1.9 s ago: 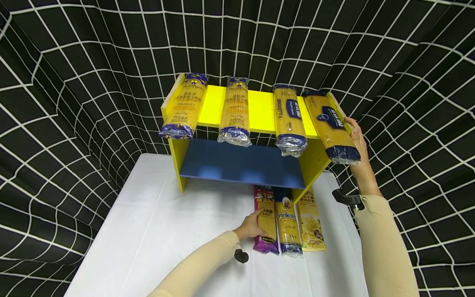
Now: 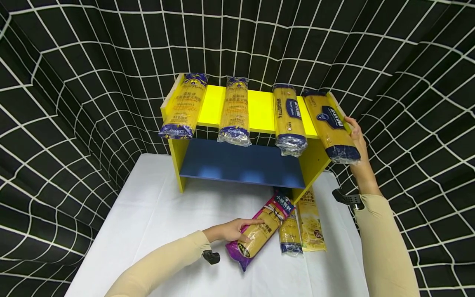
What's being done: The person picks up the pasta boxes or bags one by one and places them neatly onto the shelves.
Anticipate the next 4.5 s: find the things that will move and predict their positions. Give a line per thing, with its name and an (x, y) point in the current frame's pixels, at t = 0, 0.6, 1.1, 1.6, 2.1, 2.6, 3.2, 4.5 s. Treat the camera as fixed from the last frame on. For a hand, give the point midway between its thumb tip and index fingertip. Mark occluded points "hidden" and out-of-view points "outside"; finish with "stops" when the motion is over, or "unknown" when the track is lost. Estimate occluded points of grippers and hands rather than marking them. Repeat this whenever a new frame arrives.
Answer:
purple-edged spaghetti bag: (261, 231) (257, 219) (223, 198) (198, 189) (188, 184) (188, 177) (191, 173) (191, 173)
left hand: (262, 232) (255, 222) (224, 201) (199, 193) (188, 189) (189, 183) (189, 181) (190, 190)

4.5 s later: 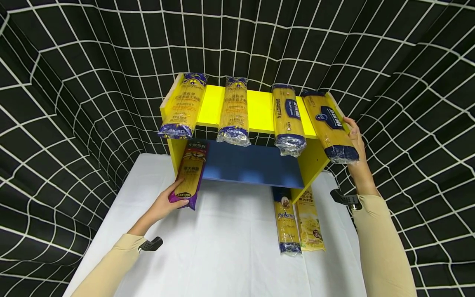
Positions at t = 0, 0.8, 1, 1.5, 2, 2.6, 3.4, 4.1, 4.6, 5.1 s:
left hand: (189, 190) (189, 184) (190, 182) (191, 179) (191, 179) (185, 189) (212, 210) (271, 221) (286, 224) (289, 225)

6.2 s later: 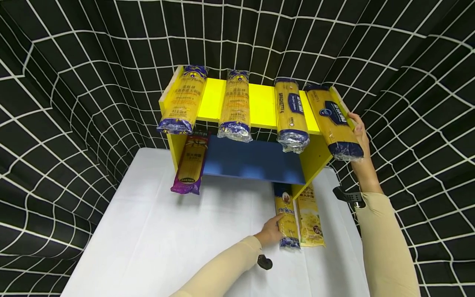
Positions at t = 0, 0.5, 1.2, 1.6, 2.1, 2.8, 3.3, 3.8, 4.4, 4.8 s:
blue and yellow Ankara spaghetti bag: (286, 214) (283, 213) (280, 212) (275, 212) (262, 215) (260, 225) (262, 223) (263, 213) (254, 193) (246, 187)
left hand: (292, 223) (292, 226) (287, 221) (279, 219) (264, 222) (256, 233) (257, 232) (259, 221) (253, 203) (247, 198)

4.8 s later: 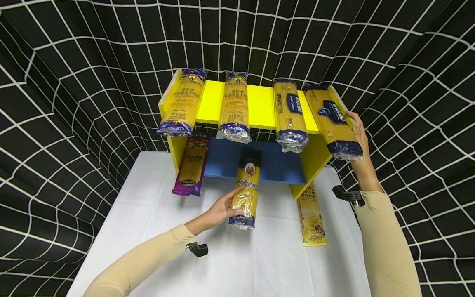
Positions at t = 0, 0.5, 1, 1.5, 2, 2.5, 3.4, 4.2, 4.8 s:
blue and yellow Ankara spaghetti bag: (246, 188) (244, 185) (247, 183) (248, 183) (248, 179) (248, 176) (249, 176) (249, 174) (249, 165)
left hand: (248, 198) (248, 196) (251, 192) (254, 199) (255, 193) (254, 190) (265, 220) (263, 212) (263, 199)

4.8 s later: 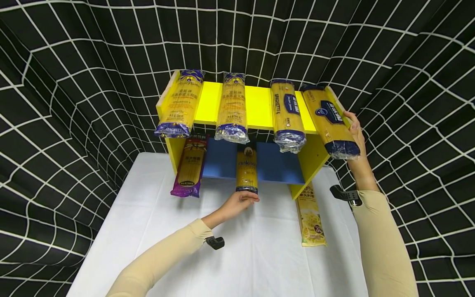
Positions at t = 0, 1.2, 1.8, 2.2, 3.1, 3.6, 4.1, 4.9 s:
left hand: (261, 199) (302, 233) (308, 231) (308, 232) (295, 201) (250, 174) (157, 97) (168, 100)

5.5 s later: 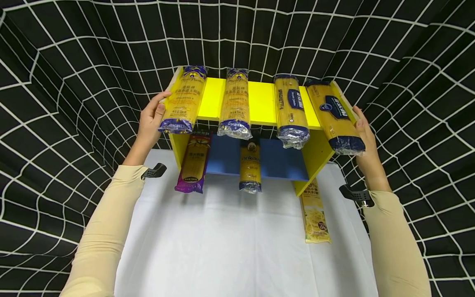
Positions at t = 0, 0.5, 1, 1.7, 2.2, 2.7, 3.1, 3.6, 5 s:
pale yellow pasta bag: (314, 210) (314, 210) (314, 210) (313, 209) (313, 208) (312, 207) (312, 208) (312, 206) (409, 127)
right hand: (362, 114) (346, 154) (327, 191) (318, 211) (319, 209) (319, 207) (317, 208) (318, 208) (407, 158)

